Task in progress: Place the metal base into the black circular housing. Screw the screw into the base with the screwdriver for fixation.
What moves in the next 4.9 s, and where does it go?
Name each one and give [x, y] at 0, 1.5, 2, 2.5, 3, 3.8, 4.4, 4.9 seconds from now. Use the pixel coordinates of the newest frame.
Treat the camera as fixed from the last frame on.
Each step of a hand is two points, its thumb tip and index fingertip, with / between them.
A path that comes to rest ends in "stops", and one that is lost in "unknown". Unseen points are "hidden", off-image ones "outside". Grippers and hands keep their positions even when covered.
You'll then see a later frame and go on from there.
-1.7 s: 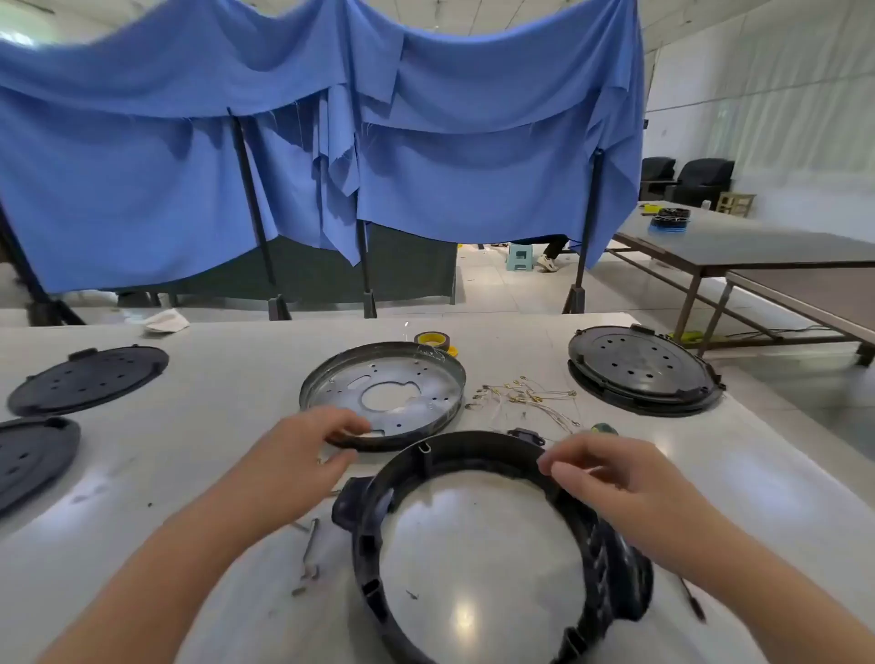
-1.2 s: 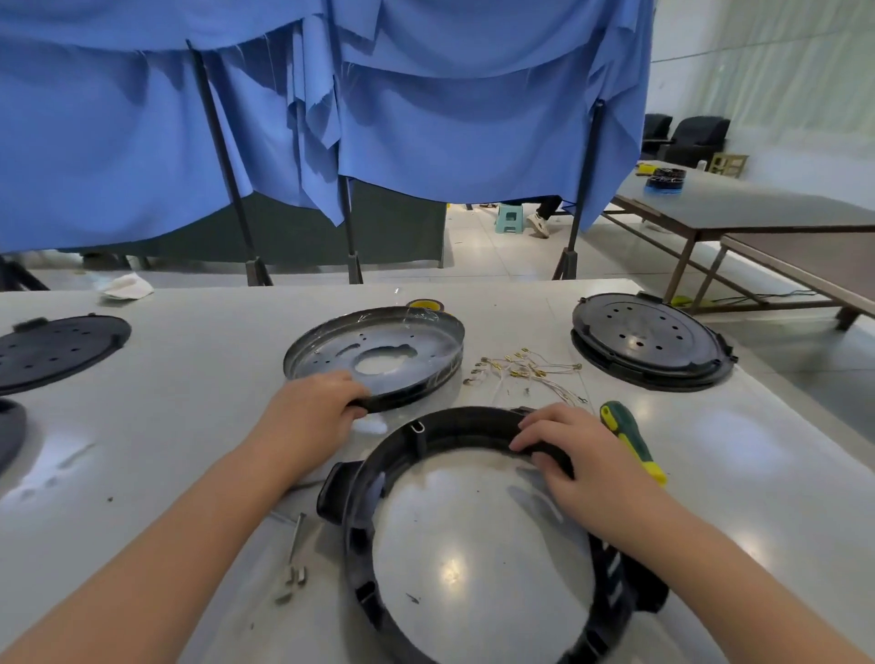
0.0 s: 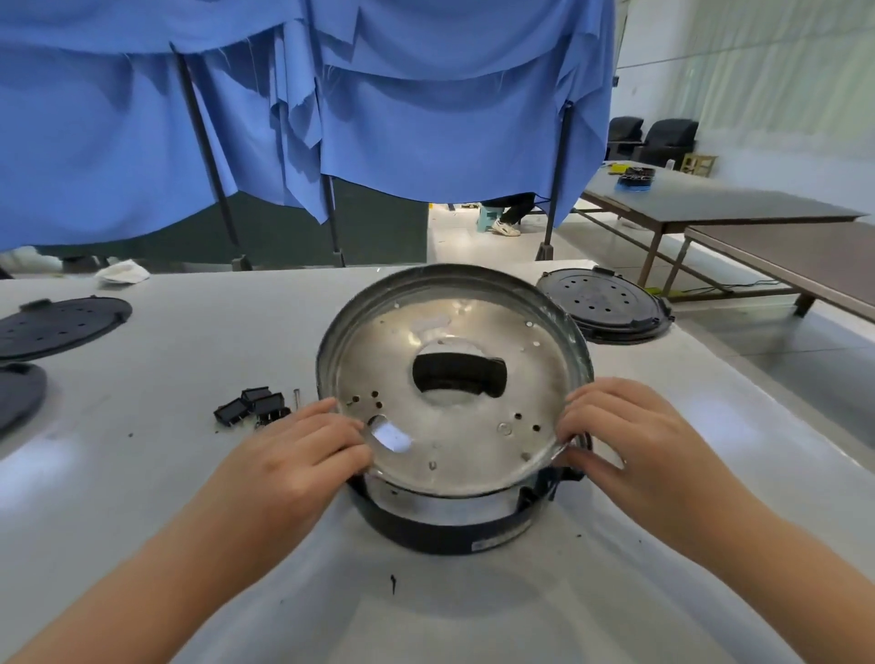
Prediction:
round perforated metal base: [454, 381] [446, 419] [444, 408] [438, 400] stops
long silver screw: [294, 453] [294, 453] [294, 453] [294, 453] [297, 449] [490, 403] [522, 412] [512, 442]
left hand: [334, 455]/[357, 458] [381, 507]/[371, 481] [371, 496]/[374, 437] [288, 472]/[293, 465] [301, 439]/[284, 450] [494, 415]/[486, 433] [516, 473]/[497, 465] [489, 478]/[478, 495]
right hand: [557, 453]/[563, 445] [549, 487]/[551, 457] [534, 485]/[534, 432] [585, 383]/[572, 380] [566, 406]/[550, 401] [497, 407]/[485, 389] [529, 396]/[526, 384] [509, 423]/[493, 421]

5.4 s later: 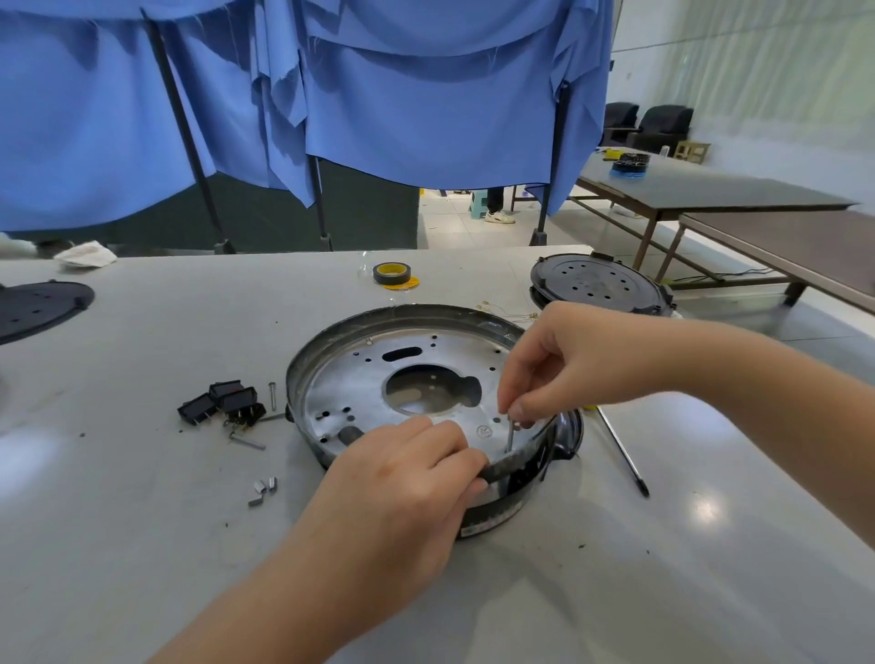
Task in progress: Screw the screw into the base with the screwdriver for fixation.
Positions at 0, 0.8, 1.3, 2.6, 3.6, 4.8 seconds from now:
round perforated metal base: [424, 393] [425, 388] [434, 392] [430, 394] [429, 412] [433, 404]
green and yellow screwdriver: [596, 409] [596, 409] [596, 409] [596, 409] [596, 409] [589, 384]
left hand: [476, 470]/[466, 482] [473, 456]/[469, 454] [483, 465]/[478, 461] [491, 481]/[477, 487] [499, 505]/[478, 516] [542, 456]/[548, 446]
right hand: [506, 415]/[494, 413] [506, 422]/[502, 430] [516, 431]/[513, 440] [518, 445]/[513, 451] [517, 467]/[516, 469] [557, 379]/[588, 386]

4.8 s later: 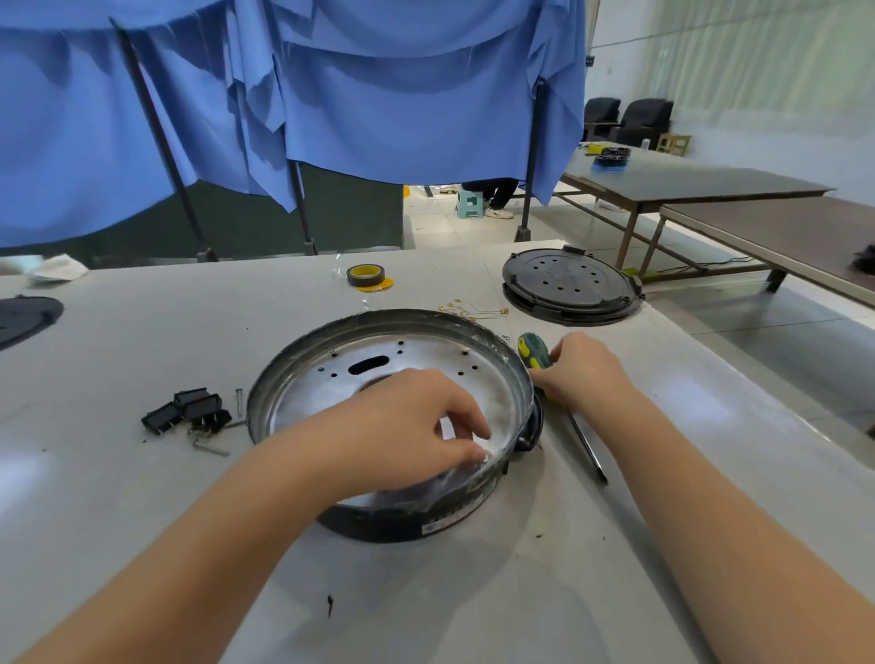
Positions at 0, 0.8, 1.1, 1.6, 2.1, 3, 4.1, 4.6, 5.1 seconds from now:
green and yellow screwdriver: [547, 375] [479, 257] [476, 288] [479, 300] [488, 296] [489, 299] [496, 300] [493, 309] [489, 313]
left hand: [494, 448]/[502, 438] [492, 453]/[485, 458] [480, 460]/[493, 448] [480, 467]/[479, 452] [487, 463]/[484, 456] [496, 457]/[476, 458] [488, 461]/[481, 451] [489, 460]/[481, 456] [483, 462]/[483, 460]
right hand: [524, 373]/[554, 378] [478, 220]/[461, 221] [480, 260]/[452, 248] [487, 270]/[454, 263] [496, 263]/[461, 254] [494, 274]/[468, 248] [502, 273]/[475, 247] [507, 282]/[472, 259] [473, 319]/[469, 255]

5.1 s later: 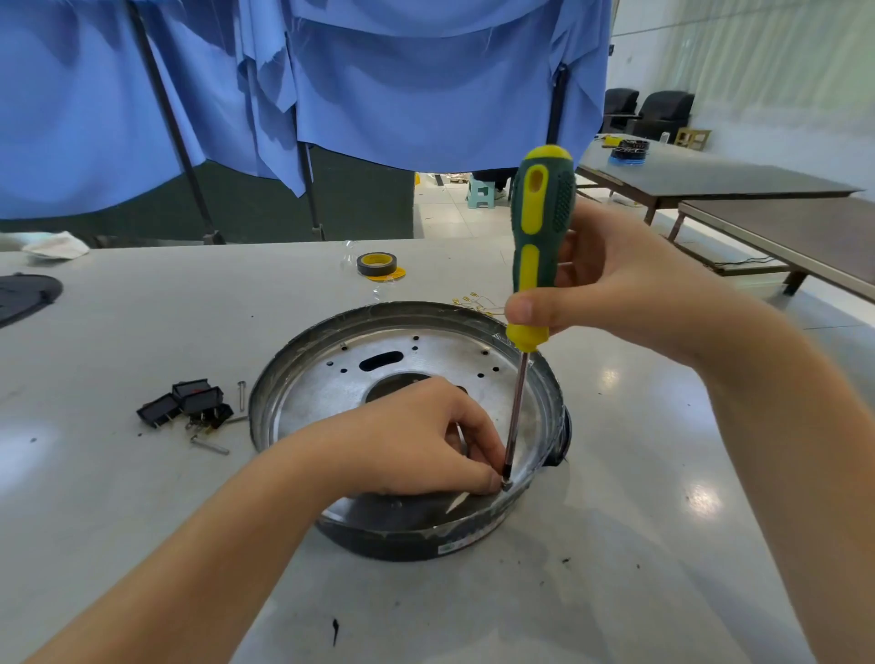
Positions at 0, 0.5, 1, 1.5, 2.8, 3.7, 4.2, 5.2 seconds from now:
green and yellow screwdriver: [529, 314] [528, 315] [512, 316] [520, 322] [529, 324] [514, 327] [521, 327] [512, 325]
left hand: [507, 477]/[508, 476] [547, 416]/[527, 410] [503, 412]/[538, 404] [526, 409]/[529, 411] [544, 435]/[522, 418] [524, 431]/[522, 421] [538, 438]/[532, 419] [522, 428]/[514, 425]
right hand: [511, 320]/[505, 246] [455, 316]/[534, 282] [534, 314]/[472, 261] [495, 334]/[491, 292] [496, 355]/[513, 312] [477, 348]/[490, 287] [502, 337]/[508, 299] [509, 330]/[464, 284]

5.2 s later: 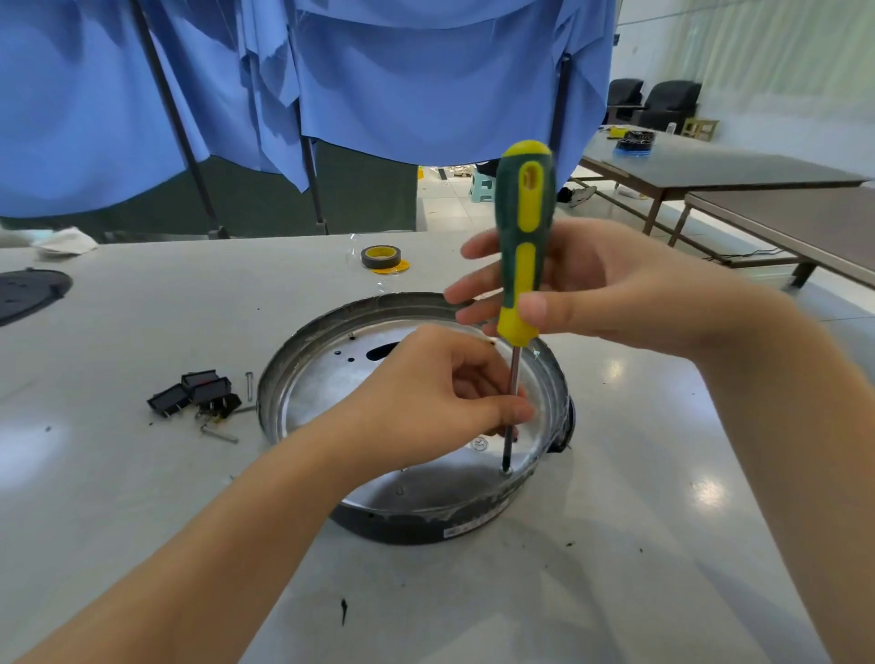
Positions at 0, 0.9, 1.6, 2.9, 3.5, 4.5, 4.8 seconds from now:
green and yellow screwdriver: [518, 311] [512, 311] [518, 315] [532, 315] [515, 310] [515, 317] [567, 220]
left hand: [528, 414]/[520, 410] [490, 478]/[521, 423] [485, 475]/[522, 414] [488, 474]/[521, 415] [489, 474]/[520, 416] [488, 477]/[522, 419] [493, 452]/[504, 409]
right hand: [515, 314]/[470, 271] [531, 290]/[475, 218] [517, 218]/[480, 196] [489, 245]/[552, 224] [451, 229]/[520, 200] [431, 226]/[534, 202] [568, 77]/[616, 130]

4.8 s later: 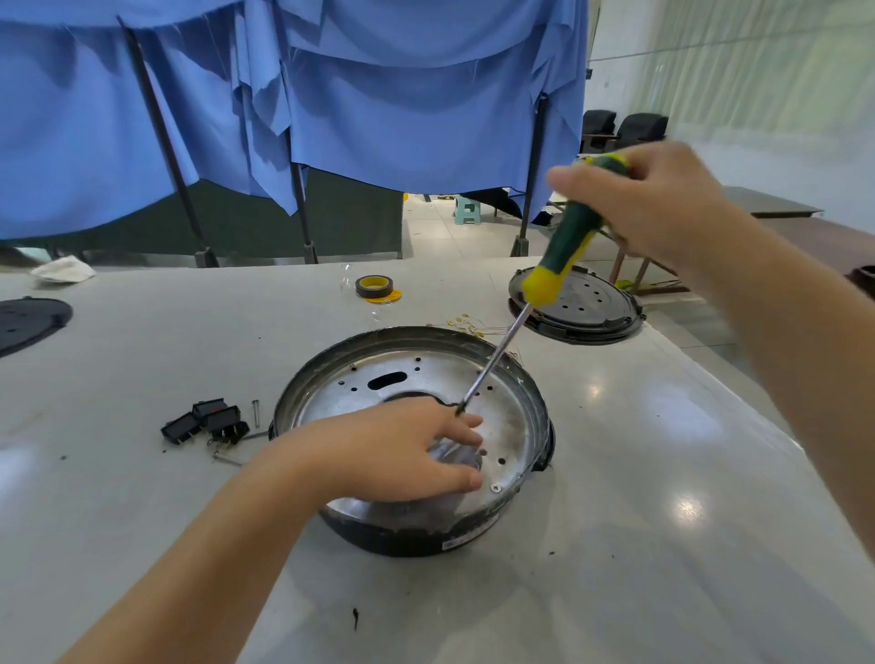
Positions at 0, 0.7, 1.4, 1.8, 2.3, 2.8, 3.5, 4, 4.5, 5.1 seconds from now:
round perforated metal base: [410, 422] [420, 422] [421, 435] [410, 429] [410, 417] [412, 414] [412, 414] [412, 414] [412, 414] [396, 364]
black circular housing: [413, 535] [418, 529] [417, 551] [403, 546] [398, 528] [351, 530] [351, 530] [351, 530] [351, 530] [380, 447]
green and yellow screwdriver: [544, 282] [564, 366] [549, 393] [526, 442] stops
small silver screw: hidden [257, 501] [257, 501] [257, 501] [257, 501] [257, 501] [276, 452] [367, 452] [392, 433] [345, 523]
left hand: [485, 473]/[493, 433] [322, 384]/[308, 346] [294, 418]/[299, 430] [284, 413]/[295, 418] [286, 421]/[293, 431] [263, 412]/[281, 436] [280, 454]/[270, 450] [369, 464]/[362, 467] [383, 535]/[375, 490] [368, 419]/[353, 404]
right hand: [543, 169]/[582, 208] [566, 360]/[566, 368] [542, 405]/[555, 382] [524, 377]/[535, 397] [520, 377]/[507, 379] [496, 339]/[495, 333] [343, 468]/[344, 452] [360, 456]/[361, 442] [391, 433]/[394, 452] [336, 527]/[345, 542]

